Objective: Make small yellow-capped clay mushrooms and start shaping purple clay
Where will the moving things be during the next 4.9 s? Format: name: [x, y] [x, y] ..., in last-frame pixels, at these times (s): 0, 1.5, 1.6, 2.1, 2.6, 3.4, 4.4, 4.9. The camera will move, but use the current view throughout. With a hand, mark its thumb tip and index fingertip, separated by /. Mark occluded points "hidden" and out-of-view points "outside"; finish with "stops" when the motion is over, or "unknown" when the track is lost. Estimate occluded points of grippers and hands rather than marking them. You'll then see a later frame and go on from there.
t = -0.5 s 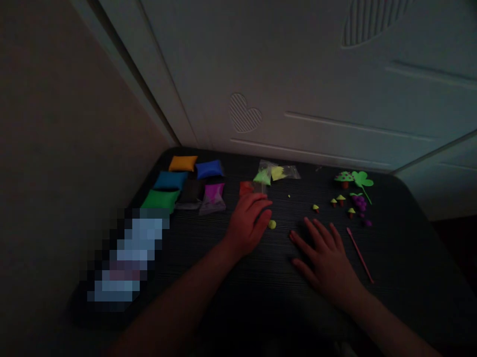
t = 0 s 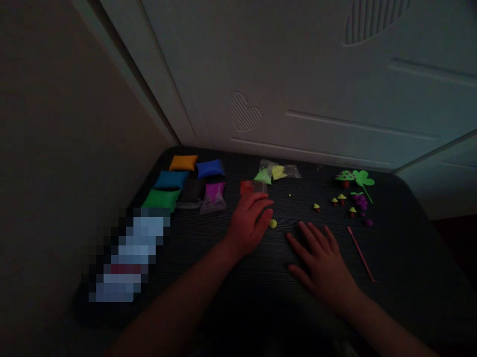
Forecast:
right hand: [292, 267]/[288, 239] [286, 271]/[281, 241] [288, 265]/[285, 236] [297, 256]/[295, 230] [290, 258]/[289, 230] [290, 261]/[286, 233] [289, 261]/[287, 231] [292, 253]/[292, 225]

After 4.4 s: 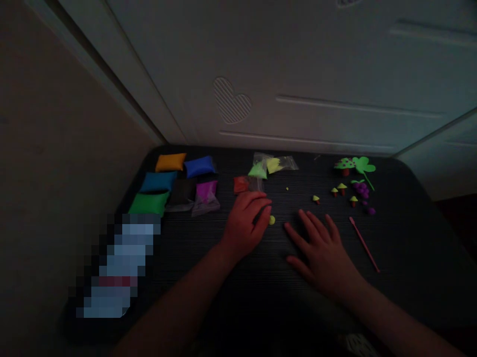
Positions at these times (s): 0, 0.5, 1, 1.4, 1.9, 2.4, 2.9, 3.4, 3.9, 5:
reddish-brown clay stem: hidden hidden [284, 226] [291, 217] [283, 224] [281, 228] [292, 217] [281, 226] [285, 219] [296, 216]
left hand: [268, 211]/[273, 203] [269, 209]/[273, 202] [272, 225]/[275, 216] [270, 222]/[272, 213] [271, 221]/[272, 213] [274, 219]/[272, 213] stops
right hand: [290, 258]/[286, 227] [292, 249]/[291, 220] [292, 253]/[287, 223] [292, 252]/[289, 221] [288, 257]/[285, 225] [287, 256]/[284, 225] [290, 247]/[289, 219] [286, 252]/[283, 222] [286, 248]/[285, 220] [297, 219]/[293, 214]

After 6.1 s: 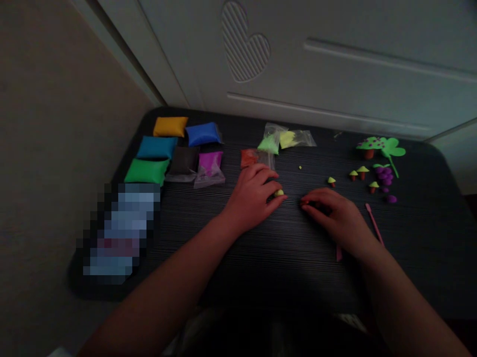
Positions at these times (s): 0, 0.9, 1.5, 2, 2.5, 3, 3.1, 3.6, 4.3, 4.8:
reddish-brown clay stem: [303, 202] [302, 204] [301, 205] [314, 211] [315, 213] [311, 209] [310, 210] [311, 216] [313, 224] [300, 209]
left hand: [285, 197]/[283, 191] [286, 196]/[282, 191] [284, 199]/[282, 192] [305, 213]/[309, 204] [308, 220]/[313, 213] [305, 215]/[307, 211] [306, 216]/[307, 213] [306, 210]/[320, 215] [311, 224]/[311, 223] [295, 198]/[299, 197]
right hand: [307, 208]/[301, 203] [305, 209]/[300, 205] [305, 209]/[299, 206] [316, 217]/[313, 208] [315, 221]/[310, 213] [311, 219]/[311, 203] [311, 218]/[308, 206] [312, 224]/[310, 214] [310, 231]/[307, 220] [305, 216]/[299, 210]

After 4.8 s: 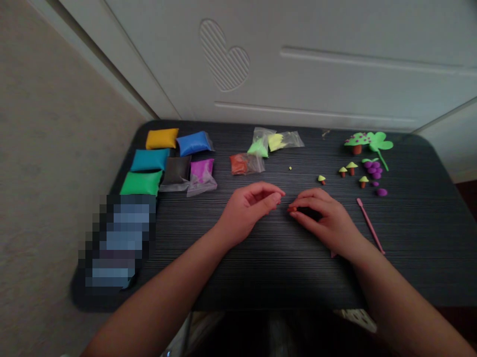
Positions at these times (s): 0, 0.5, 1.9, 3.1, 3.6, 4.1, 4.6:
left hand: [283, 199]/[287, 198] [278, 195]/[281, 198] [294, 214]/[296, 214] [294, 215]/[295, 213] [292, 214]/[295, 210] [291, 212]/[295, 207] [289, 206]/[290, 198]

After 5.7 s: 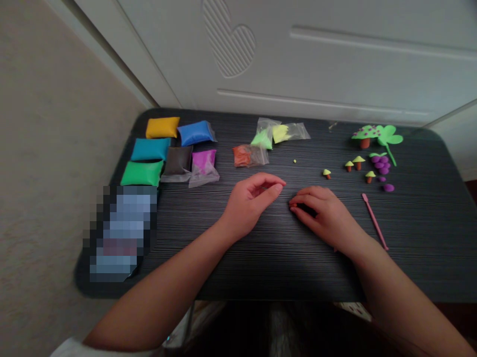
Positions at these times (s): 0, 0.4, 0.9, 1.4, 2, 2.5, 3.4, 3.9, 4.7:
reddish-brown clay stem: [293, 205] [295, 201] [300, 202] [296, 201] [296, 203] [294, 203] [290, 203] [307, 194] [291, 189]
left hand: [284, 187]/[286, 187] [290, 195]/[292, 193] [298, 210]/[300, 207] [293, 207]/[296, 207] [294, 208]/[297, 207] [290, 209]/[295, 208] [273, 194]/[278, 187] [275, 180]/[279, 178] [278, 187]/[278, 181]
right hand: [295, 210]/[290, 206] [297, 209]/[291, 205] [301, 210]/[297, 200] [298, 210]/[293, 202] [293, 211]/[288, 208] [293, 213]/[288, 206] [292, 208]/[287, 204] [310, 201]/[303, 195] [298, 197]/[292, 192]

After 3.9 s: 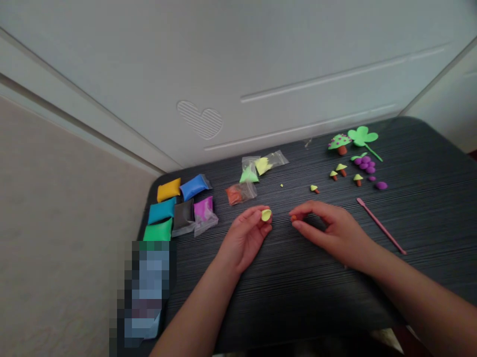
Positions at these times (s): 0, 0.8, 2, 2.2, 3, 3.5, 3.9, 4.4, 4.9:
reddish-brown clay stem: [294, 218] [274, 220] [276, 220] [277, 220] [274, 218] [276, 220] [277, 220] [279, 219] [278, 214]
left hand: [263, 212]/[267, 208] [266, 218]/[266, 211] [273, 224]/[271, 215] [273, 224]/[271, 215] [267, 220]/[265, 210] [270, 221]/[267, 212] [269, 219]/[269, 212] [268, 216]/[271, 213] [268, 215]/[267, 209]
right hand: [298, 225]/[290, 219] [283, 225]/[276, 222] [280, 227]/[277, 226] [280, 227]/[277, 225] [280, 228]/[278, 219] [280, 227]/[280, 222] [280, 228]/[278, 218] [285, 223]/[282, 218] [282, 221]/[279, 214]

